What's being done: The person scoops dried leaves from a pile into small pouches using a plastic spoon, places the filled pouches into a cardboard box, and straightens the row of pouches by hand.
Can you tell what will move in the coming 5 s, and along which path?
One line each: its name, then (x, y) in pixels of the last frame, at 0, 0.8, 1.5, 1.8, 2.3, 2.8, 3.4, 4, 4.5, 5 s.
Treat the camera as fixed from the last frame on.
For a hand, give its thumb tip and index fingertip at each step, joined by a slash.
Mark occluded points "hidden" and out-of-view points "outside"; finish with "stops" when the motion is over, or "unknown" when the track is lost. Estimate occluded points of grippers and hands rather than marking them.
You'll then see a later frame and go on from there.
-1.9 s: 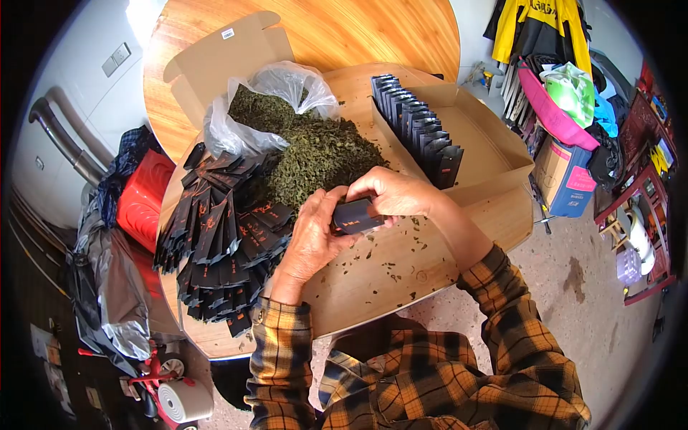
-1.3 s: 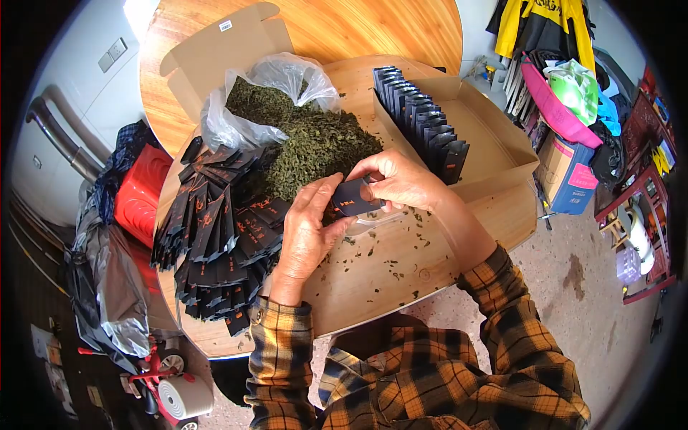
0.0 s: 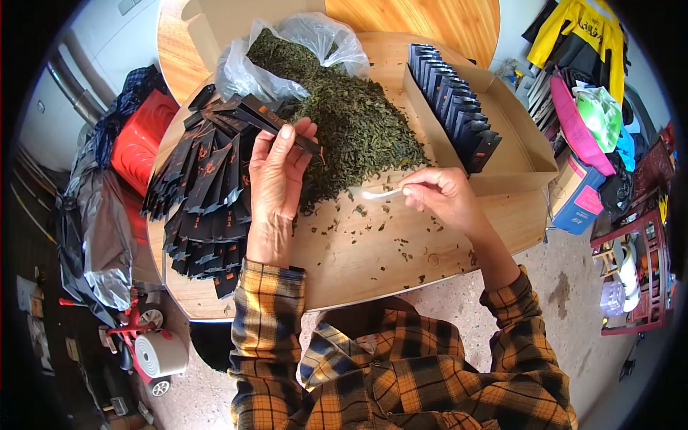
black pouch with orange print: (279, 126) (295, 123) (366, 158) (366, 159) (341, 141) (342, 141) (365, 157) (358, 147) (349, 143) (362, 149)
clear plastic spoon: (376, 193) (383, 170) (416, 129) (404, 129) (413, 190) (395, 160) (412, 132) (417, 132) (400, 167) (419, 126)
left hand: (289, 129)/(287, 128) (325, 142)/(301, 124) (374, 188)/(359, 153) (374, 189)/(355, 154) (362, 166)/(341, 147) (362, 165)/(340, 148) (370, 187)/(352, 153) (367, 178)/(348, 152) (364, 171)/(342, 150) (370, 180)/(351, 155)
right hand: (405, 194)/(398, 190) (402, 173)/(399, 169) (454, 131)/(449, 124) (439, 136)/(427, 130) (424, 179)/(424, 181) (409, 159)/(410, 157) (448, 134)/(442, 126) (442, 148)/(437, 140) (412, 161)/(417, 163) (445, 141)/(442, 134)

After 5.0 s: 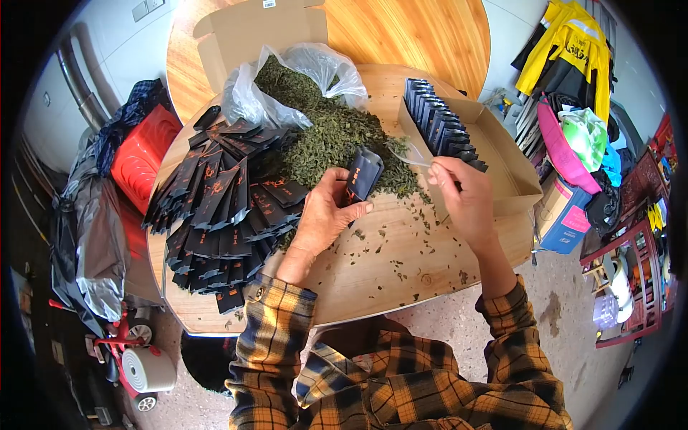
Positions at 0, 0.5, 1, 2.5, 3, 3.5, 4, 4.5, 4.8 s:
black pouch with orange print: (362, 177) (366, 187) (361, 177) (365, 188) (343, 168) (350, 171) (364, 185) stops
clear plastic spoon: (415, 157) (406, 164) (411, 194) (394, 171) (404, 213) (399, 181) (408, 163) (393, 168) (409, 158)
left hand: (369, 206)/(353, 182) (368, 213)/(353, 181) (369, 205)/(351, 183) (369, 215)/(354, 185) (361, 191)/(346, 172) (364, 197)/(345, 178) (369, 213)/(355, 185) unknown
right hand: (437, 171)/(435, 165) (429, 176)/(424, 168) (426, 194)/(429, 192) (418, 192)/(404, 181) (410, 205)/(412, 205) (412, 186)/(412, 183) (433, 170)/(429, 161) (409, 199)/(400, 187) (424, 188)/(417, 174)

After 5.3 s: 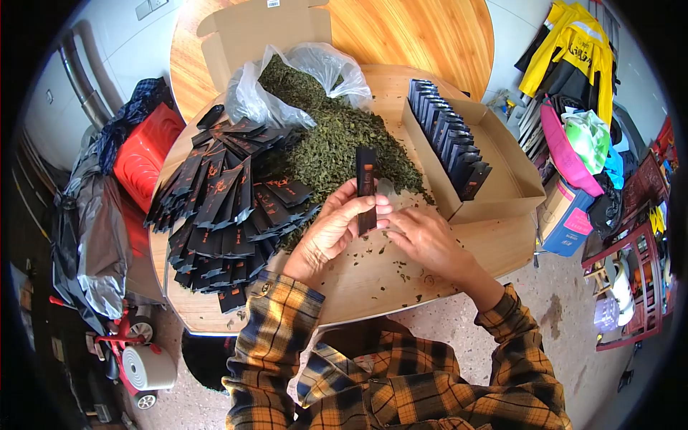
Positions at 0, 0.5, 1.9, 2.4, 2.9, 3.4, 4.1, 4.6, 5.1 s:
black pouch with orange print: (367, 190) (378, 193) (372, 200) (372, 200) (506, 166) (499, 177) (477, 187) stops
clear plastic spoon: (386, 196) (392, 227) (391, 226) (390, 226) (391, 206) stops
left hand: (375, 198)/(377, 186) (392, 222)/(395, 200) (387, 222)/(389, 211) (390, 225)/(389, 214) (386, 218)/(387, 209) (387, 219)/(388, 213) stops
right hand: (396, 232)/(393, 218) (403, 193)/(398, 159) (393, 202)/(388, 185) (396, 191)/(396, 186) (545, 160)/(543, 151) (529, 168)/(526, 162) (496, 183)/(494, 181) (498, 187)/(497, 171) (497, 186)/(494, 178)

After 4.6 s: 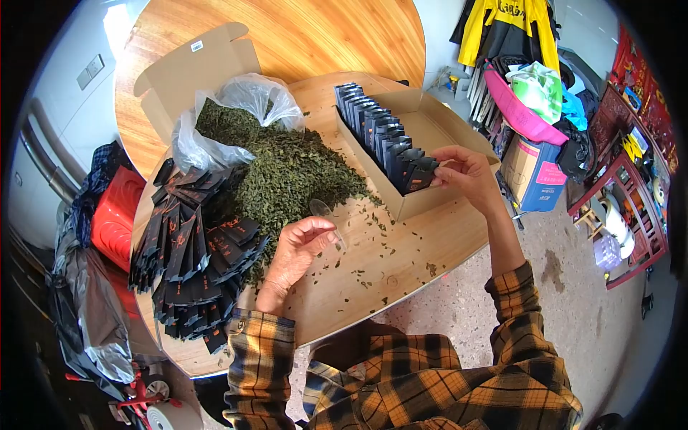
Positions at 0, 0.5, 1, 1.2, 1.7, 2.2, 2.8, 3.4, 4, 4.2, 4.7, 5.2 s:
left hand: (333, 237)/(333, 230) (333, 237)/(333, 230) (329, 231)/(330, 226) (331, 227)/(332, 222) (402, 209)/(401, 186) (407, 203)/(403, 182) (391, 190)/(388, 174) (385, 186)/(383, 172) unknown
right hand: (437, 170)/(432, 154) (435, 169)/(430, 163) (439, 170)/(436, 160) (443, 170)/(441, 163) (438, 173)/(439, 171) (435, 175)/(435, 172) (431, 173)/(433, 173) (435, 178)/(439, 175) (434, 175)/(437, 176) (434, 178)/(438, 172) (442, 176)/(449, 169) (421, 91)/(400, 107)

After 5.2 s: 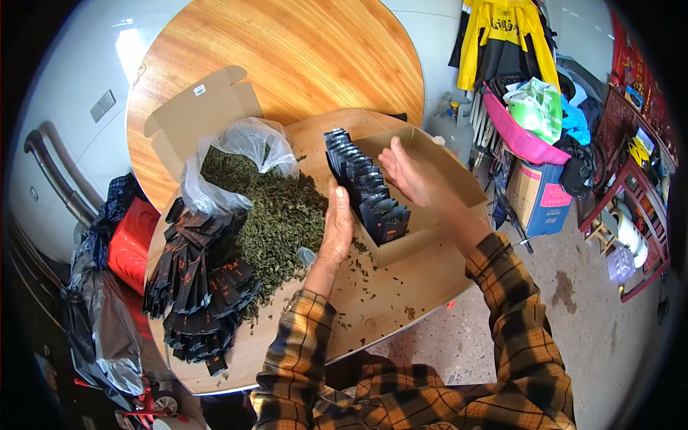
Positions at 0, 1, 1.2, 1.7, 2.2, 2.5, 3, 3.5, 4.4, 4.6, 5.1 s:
left hand: (341, 187)/(338, 177) (347, 179)/(341, 174) (337, 175)/(340, 168) (337, 175)/(343, 170) (359, 203)/(346, 190) unknown
right hand: (395, 139)/(383, 152) (369, 136)/(356, 152) (372, 134)/(356, 153) (370, 135)/(344, 161) (374, 135)/(347, 162) (370, 136)/(345, 163) (373, 135)/(349, 162) (378, 139)/(359, 160) (377, 139)/(353, 160) (376, 139)/(348, 161) (382, 134)/(366, 157)

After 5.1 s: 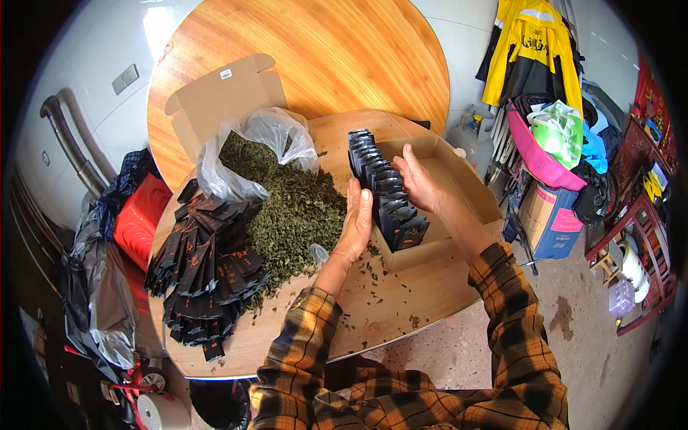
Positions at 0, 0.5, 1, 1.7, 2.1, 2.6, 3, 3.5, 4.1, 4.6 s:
black pouch with orange print: hidden (236, 269) (234, 269) (239, 226) (270, 254) (292, 255) (291, 255) (285, 256) (295, 264) (297, 260)
right hand: (409, 141)/(389, 161) (438, 129)/(417, 111) (254, 273)/(239, 257) (259, 213)/(260, 225) (289, 242)/(283, 247) (301, 248)/(296, 250) (305, 251)/(293, 246) (310, 248)/(312, 243) (304, 263)/(298, 264) (311, 254)/(296, 251)

